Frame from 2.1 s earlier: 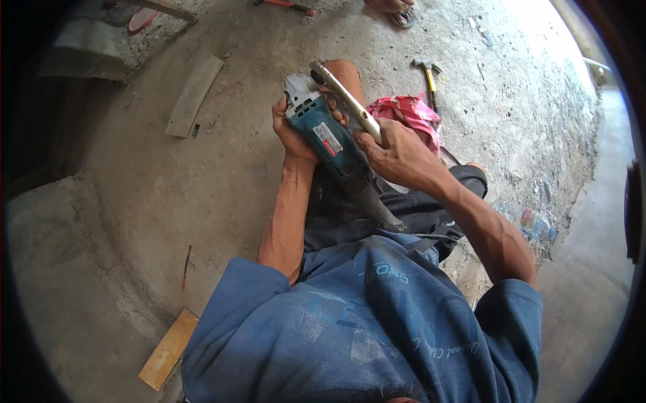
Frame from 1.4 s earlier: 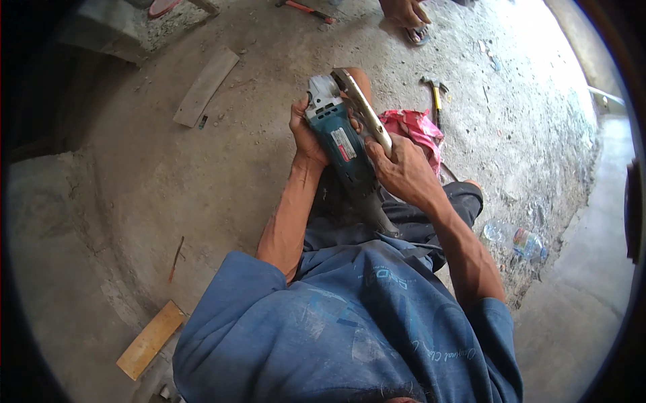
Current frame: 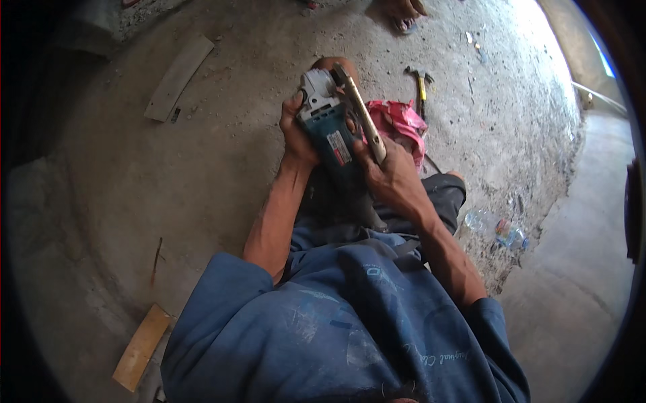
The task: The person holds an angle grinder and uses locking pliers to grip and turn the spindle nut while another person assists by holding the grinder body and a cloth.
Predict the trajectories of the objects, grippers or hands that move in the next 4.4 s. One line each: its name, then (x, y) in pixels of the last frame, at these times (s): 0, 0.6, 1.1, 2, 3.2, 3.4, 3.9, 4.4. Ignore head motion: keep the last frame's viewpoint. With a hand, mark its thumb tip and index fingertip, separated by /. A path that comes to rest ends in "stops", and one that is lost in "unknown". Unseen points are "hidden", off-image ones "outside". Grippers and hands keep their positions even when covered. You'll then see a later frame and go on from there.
teal angle grinder: (334, 147) (333, 132) (335, 133) (375, 179) (350, 150) (346, 134) (339, 117) (347, 165)
metal locking pliers: (360, 111) (366, 96) (370, 99) (422, 142) (381, 120) (378, 120) (364, 100) (362, 97)
left hand: (293, 92)/(340, 91) (284, 77)/(335, 77) (290, 80)/(339, 79) (350, 131)/(388, 119) (320, 104)/(335, 101) (364, 118)/(338, 94) (432, 175)/(386, 153) (431, 172)/(391, 150)
right hand: (358, 144)/(368, 151) (357, 125)/(378, 153) (360, 133)/(373, 157) (400, 182)/(398, 189) (359, 168)/(384, 179) (361, 165)/(379, 174) (361, 168)/(365, 156) (361, 172)/(379, 160)

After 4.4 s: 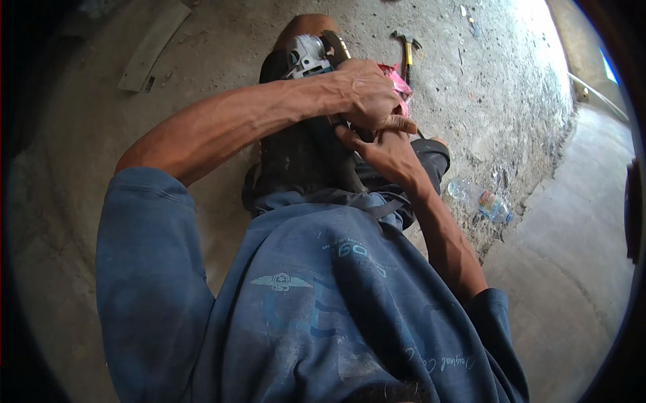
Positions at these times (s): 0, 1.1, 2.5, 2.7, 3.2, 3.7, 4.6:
teal angle grinder: (323, 125) (347, 142) (332, 109) (328, 102) (329, 109) (339, 117) (341, 121)
metal locking pliers: (341, 54) (366, 63) (364, 82) (366, 82) (364, 83) (374, 89) (379, 83)
left hand: (414, 134)/(371, 111) (405, 136)/(384, 123) (297, 64)/(316, 58) (295, 61)/(326, 59) (294, 52)/(334, 53) (307, 62)/(349, 64) (299, 53)/(361, 65)
right hand: (338, 132)/(358, 120) (372, 143)/(365, 130) (349, 118)/(359, 144) (349, 116)/(355, 139) (346, 118)/(354, 139) (356, 129)/(367, 151) (360, 115)/(358, 119)

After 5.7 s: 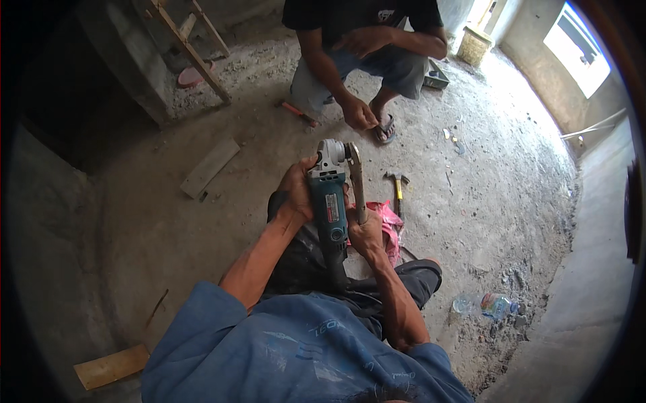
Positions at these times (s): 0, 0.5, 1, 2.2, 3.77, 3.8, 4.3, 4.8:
teal angle grinder: (329, 207) (337, 182) (323, 184) (323, 169) (327, 183) (331, 185) (338, 190) (335, 192)
metal locking pliers: (357, 181) (368, 154) (356, 149) (362, 142) stops
left hand: (310, 155)/(342, 168) (309, 129)/(346, 143) (295, 122)/(336, 133) (291, 113)/(333, 125) (296, 123)/(342, 133) (299, 127)/(344, 137) (305, 132)/(348, 140) (302, 132)/(348, 138)
right hand: (348, 206)/(351, 220) (351, 187)/(354, 202) (339, 167)/(338, 150) (342, 228)/(357, 220) (331, 235)/(337, 225) (335, 240)/(338, 230) (340, 247)/(343, 236) (337, 247)/(339, 236)

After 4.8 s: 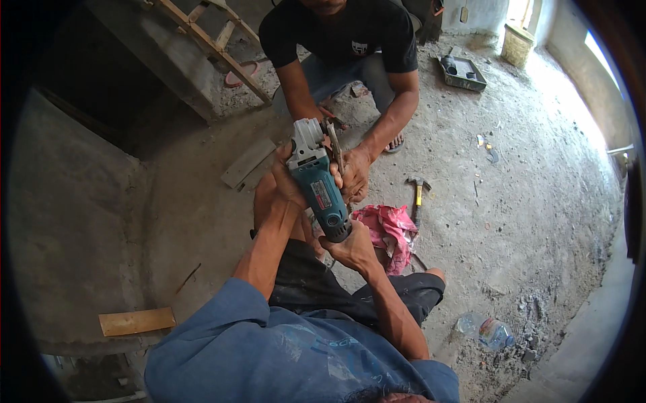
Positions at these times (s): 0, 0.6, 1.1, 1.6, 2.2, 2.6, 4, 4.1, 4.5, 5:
teal angle grinder: (319, 191) (318, 190) (325, 193) (321, 200) (319, 202) (308, 204) (305, 238) (305, 241) (304, 240) (302, 250)
left hand: (281, 141)/(326, 144) (276, 140)/(325, 142) (288, 143)/(335, 144) (285, 150)/(331, 163) (271, 150)/(334, 161) (261, 155)/(328, 165) (305, 221)/(304, 231) (306, 223)/(302, 236) (303, 225)/(288, 245) (341, 231)/(331, 225)
right hand: (324, 241)/(330, 231) (320, 239)/(329, 230) (324, 240)/(333, 230) (321, 249)/(337, 231) (315, 259)/(336, 237) (309, 266)/(327, 244) (303, 276)/(324, 261) (303, 279)/(323, 264) (304, 274)/(323, 259) (297, 277)/(317, 266)

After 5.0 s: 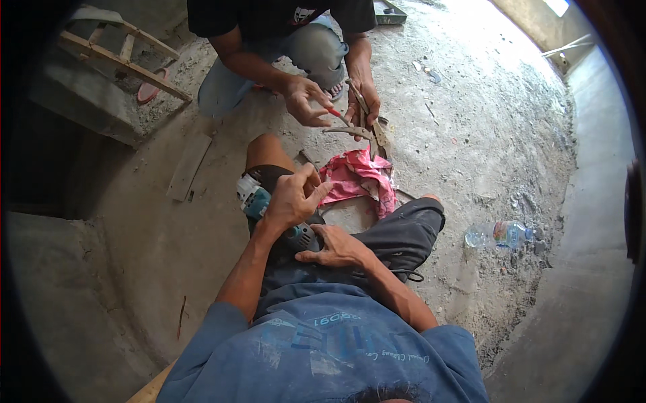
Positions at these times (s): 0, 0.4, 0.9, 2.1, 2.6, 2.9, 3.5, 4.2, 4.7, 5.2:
metal locking pliers: (369, 128) (369, 128) (369, 128) (369, 128) (372, 139) (379, 148) (355, 192) (312, 205) (308, 208) (303, 206)
left hand: (329, 187)/(313, 187) (326, 203)/(312, 200) (322, 205)/(309, 202) (315, 202)/(308, 200) (317, 194)/(308, 191) (314, 187)/(307, 186) (324, 188)/(320, 167) (323, 198)/(334, 182) stops
right hand: (300, 260)/(312, 240) (308, 258)/(318, 235) (352, 195)/(348, 197) (374, 142)/(356, 148) (367, 145)/(361, 146) (376, 169)/(367, 163) (379, 210)/(362, 203) (356, 207)/(348, 222) (358, 210)/(351, 227) (362, 202)/(348, 220)

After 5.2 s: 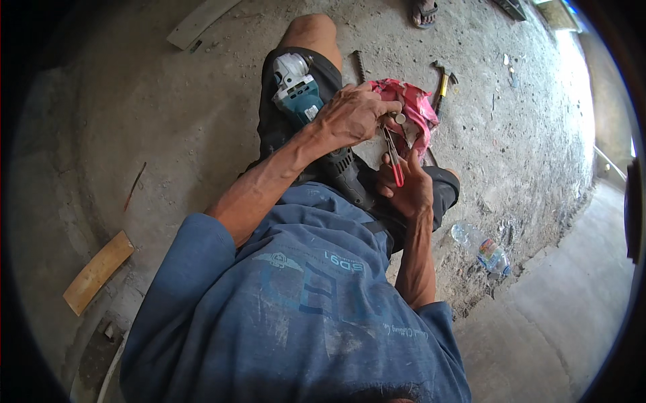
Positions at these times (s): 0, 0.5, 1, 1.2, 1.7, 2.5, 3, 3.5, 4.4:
teal angle grinder: (320, 131) (320, 131) (320, 131) (320, 131) (320, 131) (320, 131) (320, 131) (320, 131) (299, 126)
metal locking pliers: (389, 139) (386, 134) (389, 134) (391, 134) (392, 133) (389, 112) (406, 105) (399, 95) (366, 106)
left hand: (377, 119)/(396, 112) (377, 118)/(396, 111) (384, 121)/(398, 116) (387, 126)/(397, 120) (386, 123)/(400, 116) (366, 118)/(397, 114) (362, 125)/(402, 98) (392, 121)/(385, 109) (300, 105)/(265, 97)
right hand: (413, 151)/(385, 159) (378, 179)/(396, 144) (403, 154)/(401, 147) (404, 149)/(404, 148) (405, 158)/(400, 146) (404, 126)/(377, 126) (373, 134)/(406, 127) (368, 145)/(405, 117) (339, 145)/(357, 128)

